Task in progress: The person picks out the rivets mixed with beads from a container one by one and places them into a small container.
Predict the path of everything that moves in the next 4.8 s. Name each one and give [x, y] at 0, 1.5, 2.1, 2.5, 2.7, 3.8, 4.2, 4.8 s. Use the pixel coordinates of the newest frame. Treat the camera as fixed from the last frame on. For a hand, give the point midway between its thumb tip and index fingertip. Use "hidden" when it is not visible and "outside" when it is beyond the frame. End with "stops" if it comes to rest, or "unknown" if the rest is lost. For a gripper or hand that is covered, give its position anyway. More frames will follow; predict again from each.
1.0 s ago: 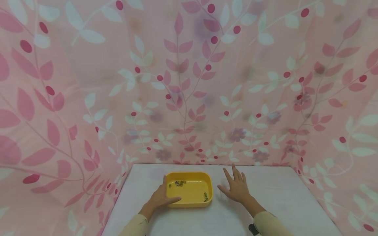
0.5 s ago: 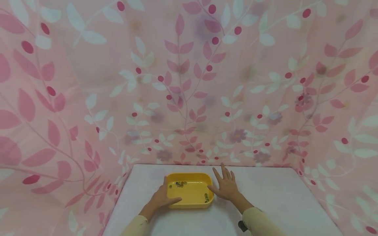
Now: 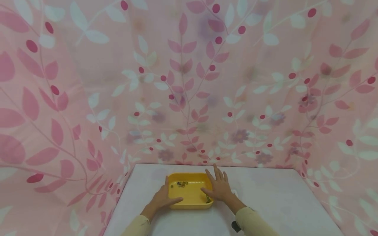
right hand: [203, 180] [187, 186] [186, 184] [180, 186] [178, 188] [177, 192] [179, 192] [181, 194]

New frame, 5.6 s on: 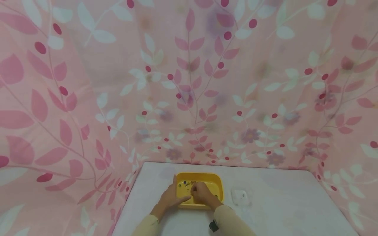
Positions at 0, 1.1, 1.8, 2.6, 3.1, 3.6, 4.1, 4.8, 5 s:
small metal rivet: [192, 191] [192, 184] [201, 188] [210, 182] [222, 182] [230, 182] [235, 182] [242, 185] [244, 186]
right hand: [191, 195] [191, 187] [200, 190] [208, 184] [220, 183] [229, 181] [235, 183] [241, 185] [243, 186]

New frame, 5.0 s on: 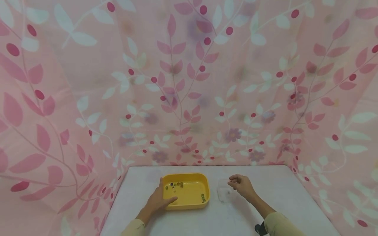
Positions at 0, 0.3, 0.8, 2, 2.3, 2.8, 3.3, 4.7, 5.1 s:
small metal rivet: [228, 182] [229, 184] [229, 187] [230, 191] [230, 191] [230, 191] [230, 191] hidden hidden
right hand: [228, 183] [229, 185] [228, 188] [230, 191] [230, 191] [230, 191] [230, 191] [227, 179] [216, 179]

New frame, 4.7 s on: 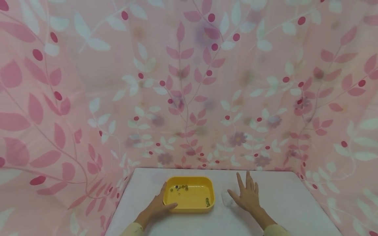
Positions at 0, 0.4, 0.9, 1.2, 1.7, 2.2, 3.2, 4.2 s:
right hand: [232, 183] [220, 182] [207, 183] [203, 182] [196, 184] [191, 186] [182, 189] [176, 193]

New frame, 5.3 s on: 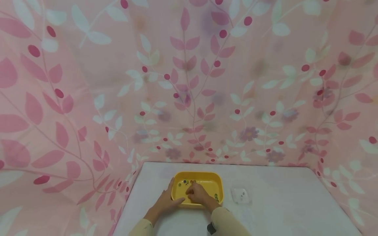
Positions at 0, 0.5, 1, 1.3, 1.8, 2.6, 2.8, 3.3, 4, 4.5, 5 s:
small metal rivet: [187, 193] [188, 194] [189, 196] [189, 195] [190, 195] [193, 195] [194, 194] [193, 189] [203, 188] [209, 185] [219, 181]
right hand: [186, 196] [188, 197] [189, 198] [189, 198] [189, 199] [191, 199] [192, 198] [192, 192] [202, 191] [207, 188] [217, 183]

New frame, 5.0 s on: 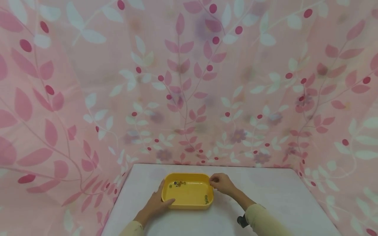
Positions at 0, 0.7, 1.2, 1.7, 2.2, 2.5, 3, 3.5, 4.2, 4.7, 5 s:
small metal rivet: [210, 182] [223, 183] [229, 185] [231, 187] [232, 188] [232, 189] hidden hidden hidden hidden hidden
right hand: [208, 184] [222, 184] [228, 186] [230, 189] [231, 189] [231, 190] [231, 183] [222, 180] [213, 180] [208, 181] [205, 182]

